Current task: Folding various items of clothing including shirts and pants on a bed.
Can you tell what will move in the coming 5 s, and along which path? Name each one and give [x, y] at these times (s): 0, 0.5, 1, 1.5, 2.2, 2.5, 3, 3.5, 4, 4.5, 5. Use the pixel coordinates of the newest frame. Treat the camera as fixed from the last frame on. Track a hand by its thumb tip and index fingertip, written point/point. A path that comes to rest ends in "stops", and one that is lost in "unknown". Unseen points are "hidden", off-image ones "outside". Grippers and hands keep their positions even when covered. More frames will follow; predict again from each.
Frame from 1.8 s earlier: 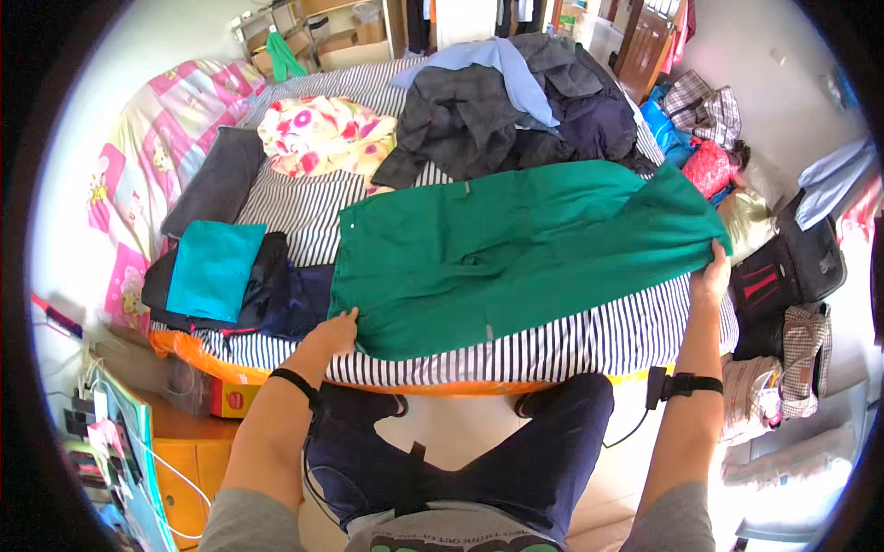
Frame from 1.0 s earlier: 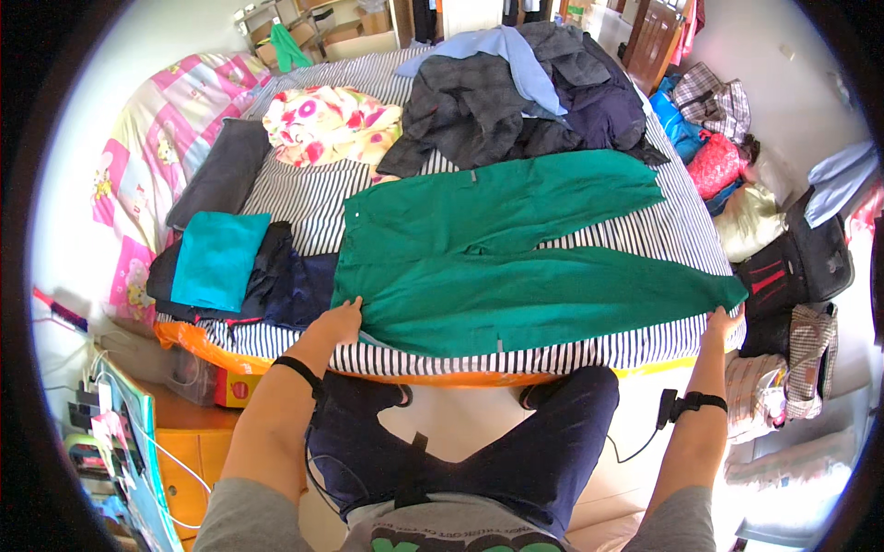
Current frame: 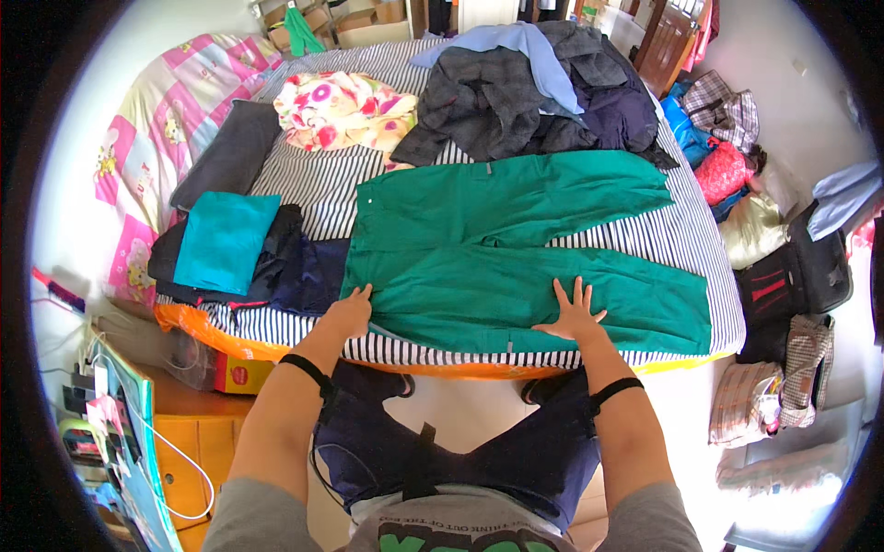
green work pants: [517, 253] [511, 255] [512, 255] [510, 258] [507, 256] [508, 256] [506, 259] stops
left hand: [355, 324]/[366, 302] [354, 336]/[356, 322] [418, 349]/[423, 335] [406, 362]/[410, 353] [358, 337]/[357, 319] [351, 341]/[350, 327] [357, 264]/[353, 259] [360, 252]/[354, 255] [352, 246]/[343, 247] [359, 277]/[344, 280] [345, 306]/[336, 307]
right hand: [535, 333]/[557, 281] [545, 337]/[560, 291] [521, 352]/[522, 330] [538, 358]/[539, 350] [524, 357]/[530, 298] [525, 356]/[531, 297] [526, 359]/[530, 296] [528, 360]/[530, 295] [528, 360]/[530, 295] [525, 359]/[529, 293] [521, 349]/[529, 293]

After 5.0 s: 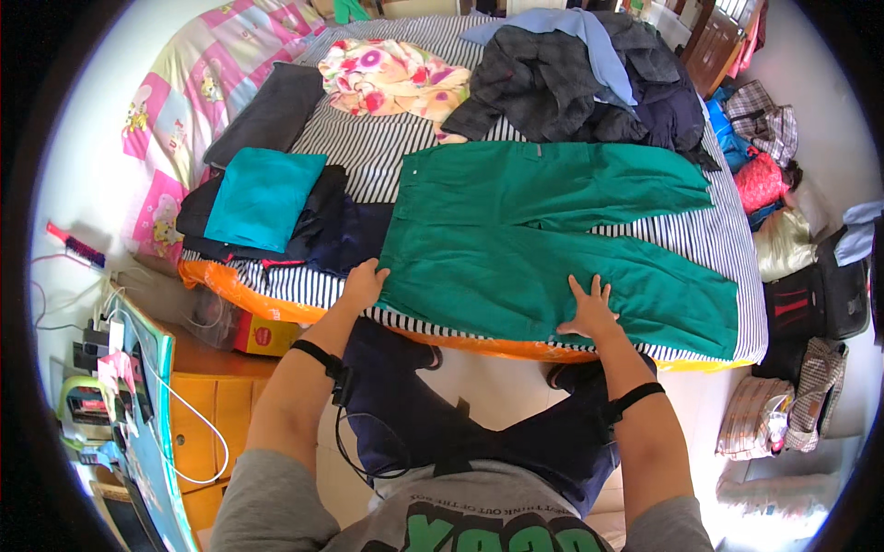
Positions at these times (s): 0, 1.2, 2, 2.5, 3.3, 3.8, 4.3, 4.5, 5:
left hand: [387, 271]/[376, 271] [470, 304]/[479, 260] unknown
right hand: [559, 331]/[572, 277] [557, 317]/[584, 280] [655, 341]/[667, 309] [546, 342]/[541, 294] [550, 347]/[552, 304] [563, 343]/[561, 332] [561, 343]/[559, 332] [547, 313]/[550, 283] [571, 287]/[580, 259]

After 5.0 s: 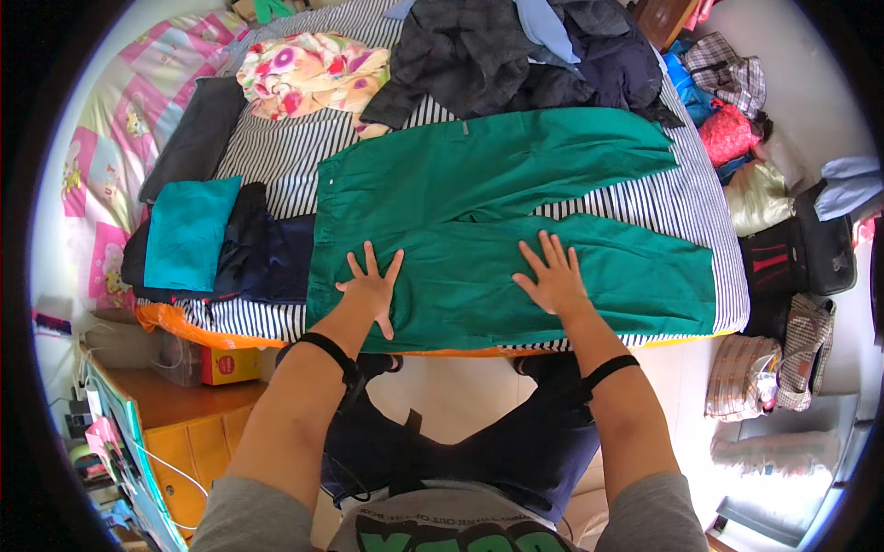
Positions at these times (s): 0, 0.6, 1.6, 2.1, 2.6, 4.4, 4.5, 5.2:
green work pants: [495, 225] [494, 226] [492, 225] [486, 230] [490, 229] [488, 229] [488, 240] [494, 257]
left hand: [390, 339]/[399, 252] [388, 339]/[397, 251] [389, 339]/[398, 251] [392, 338]/[402, 251] [392, 271]/[386, 245] [335, 230]/[333, 210] [337, 285]/[341, 265] [343, 321]/[344, 304]
right hand: [518, 276]/[525, 242] [571, 264]/[587, 235] [582, 285]/[603, 250] [477, 303]/[488, 244] [507, 300]/[522, 237] [505, 296]/[521, 234] [503, 294]/[517, 233] [524, 234]/[545, 228]

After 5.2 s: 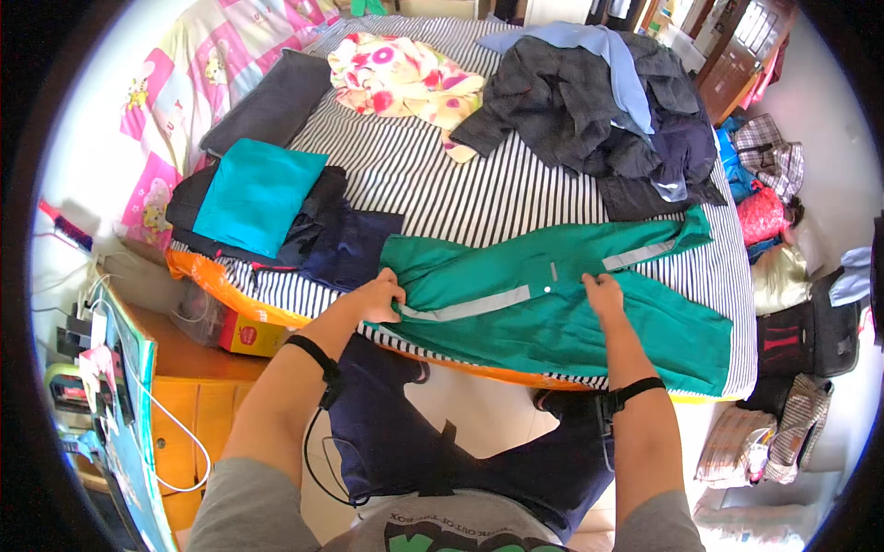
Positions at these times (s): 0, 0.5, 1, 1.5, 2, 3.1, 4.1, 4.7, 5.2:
green work pants: [550, 294] [550, 298] [550, 310] [543, 313] [540, 313] [531, 303] [527, 304] [536, 298] [540, 302]
left hand: [395, 322]/[399, 306] [395, 320]/[398, 307] [384, 311]/[391, 303] [392, 292]/[388, 283] [396, 246]/[383, 234] [393, 252]/[391, 239] [396, 256]/[397, 238] [446, 310]/[460, 266] [447, 346]/[464, 285]
right hand: [578, 279]/[595, 277] [626, 256]/[628, 261] [627, 355]/[630, 365] [614, 320]/[625, 311] [584, 317]/[606, 290] [578, 220]/[578, 212] [567, 234]/[566, 210] [526, 346]/[529, 307] [548, 360]/[550, 348]

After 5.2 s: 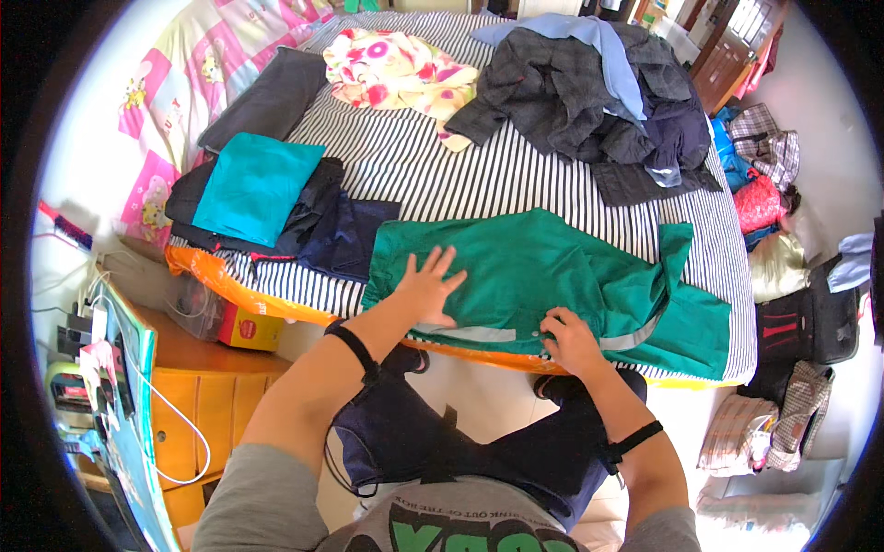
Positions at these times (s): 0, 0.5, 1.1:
left hand: [447, 331]/[463, 271] [448, 335]/[449, 323] [455, 302]/[476, 250]
right hand: [548, 343]/[549, 331] [553, 349]/[555, 344] [478, 274]/[475, 243]

